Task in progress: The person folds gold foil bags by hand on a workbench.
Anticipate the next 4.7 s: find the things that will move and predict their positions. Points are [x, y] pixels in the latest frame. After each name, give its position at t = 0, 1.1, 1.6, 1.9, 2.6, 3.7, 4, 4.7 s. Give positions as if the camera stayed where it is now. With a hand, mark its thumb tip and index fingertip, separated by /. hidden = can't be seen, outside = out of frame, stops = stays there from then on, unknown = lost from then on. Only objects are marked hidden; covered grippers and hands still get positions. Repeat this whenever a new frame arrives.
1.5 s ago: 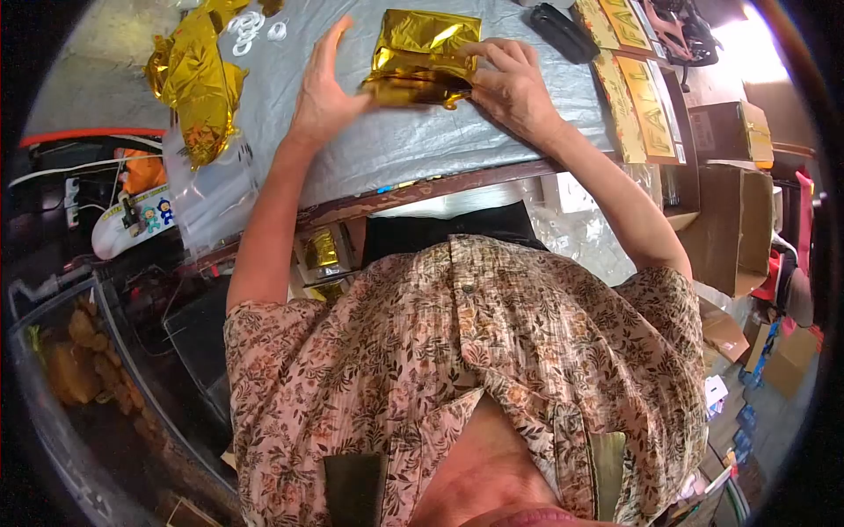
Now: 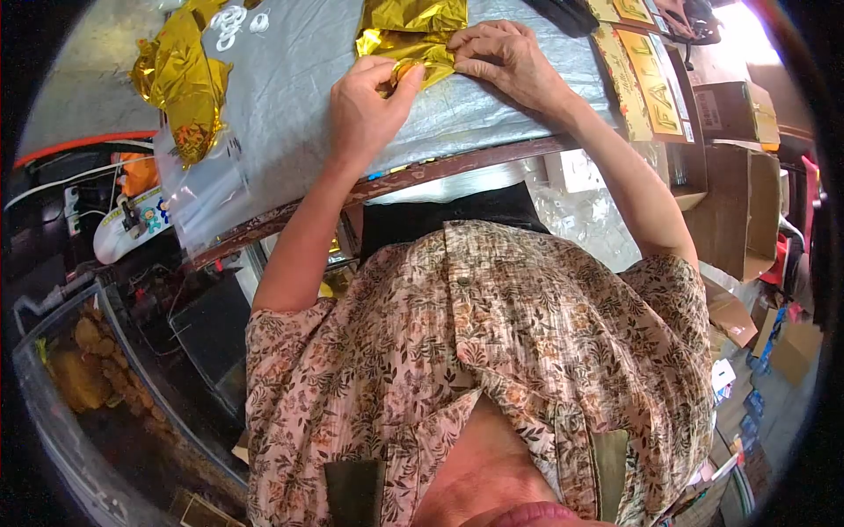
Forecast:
folded gold foil bag: [413, 37] [412, 36] [414, 36] [414, 36] [418, 33] [402, 45] [400, 47] [394, 45]
left hand: [419, 73]/[404, 76] [411, 71]/[392, 72] [412, 70]/[393, 71] [411, 73]/[394, 74] [414, 84]/[417, 67] [392, 56]/[413, 47] [402, 61]/[431, 37] [400, 69]/[421, 35]
right hand: [463, 68]/[463, 61] [459, 67]/[457, 56] [461, 88]/[448, 64] [468, 90]/[450, 67] [470, 83]/[454, 66] [457, 70]/[459, 62] stops

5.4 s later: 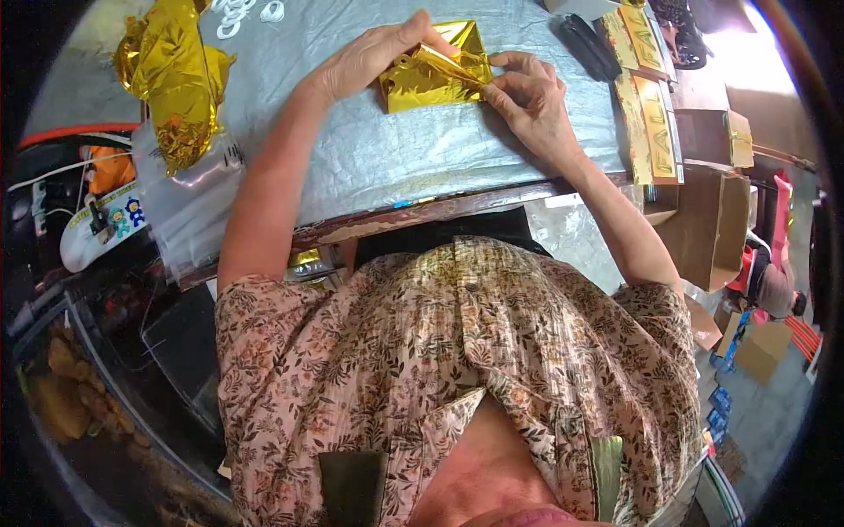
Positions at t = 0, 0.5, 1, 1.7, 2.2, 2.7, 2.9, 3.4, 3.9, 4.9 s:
left hand: [422, 24]/[445, 54] [440, 64]/[450, 60] [440, 63]/[446, 58] [442, 59]/[438, 45] [449, 57]/[439, 43] [393, 53]/[364, 34] [400, 97]/[357, 80] [413, 112]/[408, 73] [425, 108]/[436, 61] [429, 59]/[452, 25]
right hand: [488, 93]/[490, 88] [487, 93]/[489, 80] [476, 96]/[479, 64] [470, 81]/[476, 75] [467, 81]/[474, 75] [467, 81]/[472, 70] [467, 82]/[469, 70] [468, 81]/[468, 67] [474, 80]/[471, 64] [450, 142]/[446, 77]

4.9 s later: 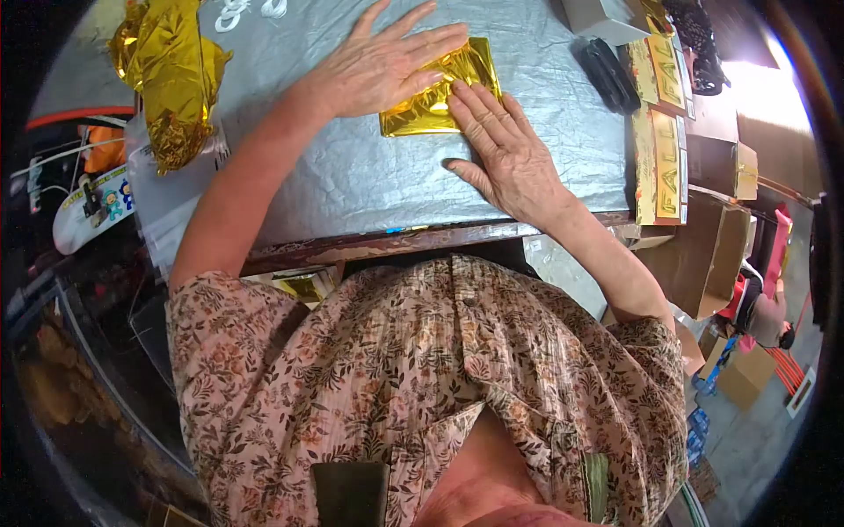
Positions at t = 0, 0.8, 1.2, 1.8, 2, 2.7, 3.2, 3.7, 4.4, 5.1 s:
folded gold foil bag: [439, 90] [432, 90] [433, 89] [433, 85] [434, 83] [436, 86] [446, 88] [438, 91] [447, 106] [447, 141]
left hand: [439, 75]/[468, 40] [383, 132]/[376, 79] [376, 131]/[378, 84] [360, 75]/[367, 30] [386, 46]/[373, 4] [431, 80]/[425, 5] [417, 150]/[431, 126] [412, 115]/[423, 107] [419, 92]/[437, 70] [404, 116]/[394, 73]

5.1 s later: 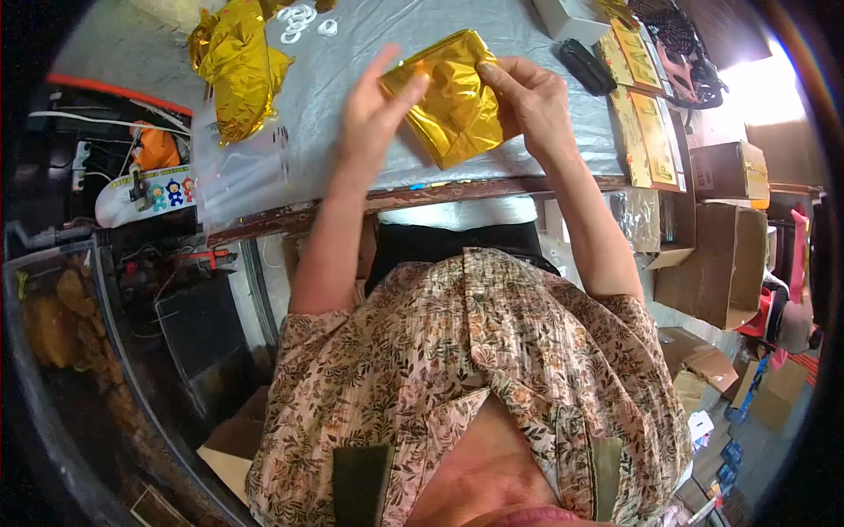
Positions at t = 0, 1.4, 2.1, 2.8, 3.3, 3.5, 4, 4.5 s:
folded gold foil bag: [451, 97] [451, 88] [462, 81] [465, 79] [483, 98] [486, 84] [546, 45] [709, 138]
left hand: [419, 77]/[414, 57] [417, 36]/[417, 37] [406, 34]/[413, 37] [405, 33]/[413, 38] [471, 26]/[474, 37] [463, 27]/[462, 32] [516, 83]/[517, 74] [636, 91]/[633, 76]
right hand: [486, 63]/[480, 70] [494, 55]/[487, 55] [497, 72]/[487, 68] [520, 45]/[505, 46] [517, 69]/[515, 69] [525, 67]/[518, 66] [585, 55]/[575, 56] [722, 167]/[715, 158]

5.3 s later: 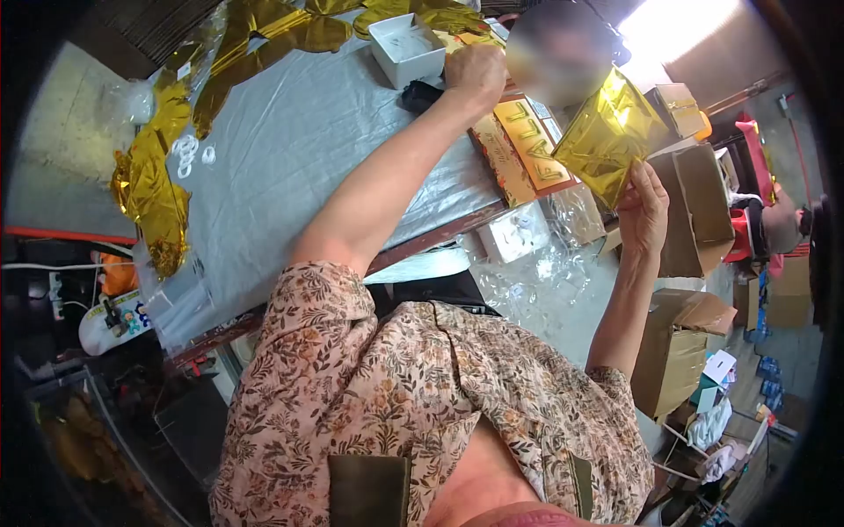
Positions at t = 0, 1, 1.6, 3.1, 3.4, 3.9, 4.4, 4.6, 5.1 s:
folded gold foil bag: [609, 137] [285, 202] [282, 201] [278, 204] [282, 202] [286, 201] [282, 205] [267, 215] [291, 205]
printed cardboard backing card: [472, 47] [303, 195] [293, 206] [297, 208] [301, 205] stops
left hand: [502, 66]/[495, 72] [245, 174]/[243, 171] [293, 226]/[280, 181] [302, 225]/[292, 185] [303, 225]/[295, 186] [289, 239]/[260, 180] [286, 246]/[256, 182] [282, 251]/[249, 186] [290, 205]/[279, 164]
right hand: [641, 167]/[629, 158] [300, 184]/[306, 191] [301, 178]/[311, 180] [292, 150]/[281, 144] [307, 198]/[286, 171] [318, 204]/[291, 170] [327, 219]/[288, 168] unknown

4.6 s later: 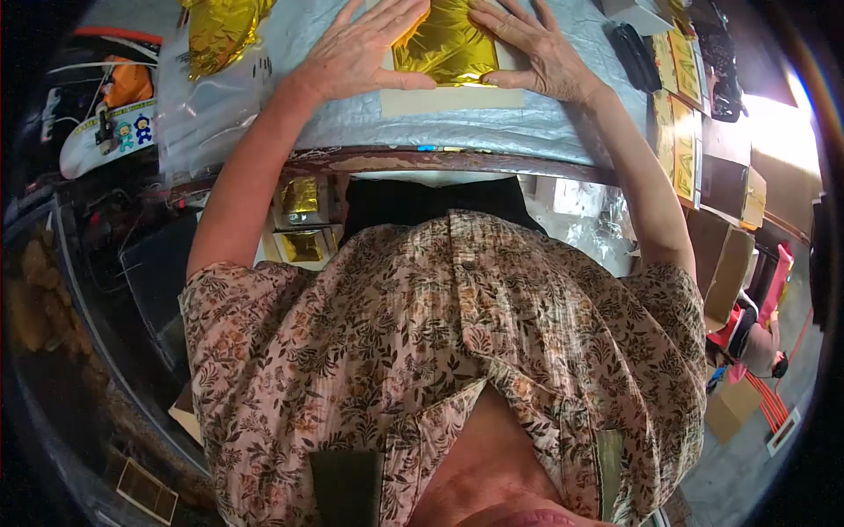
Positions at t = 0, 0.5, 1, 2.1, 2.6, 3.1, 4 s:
left hand: [432, 92]/outside [463, 45]/outside [459, 36]/outside [456, 54]/[465, 2] [464, 57]/[466, 0] [461, 61]/[466, 1] [449, 57]/[466, 3]

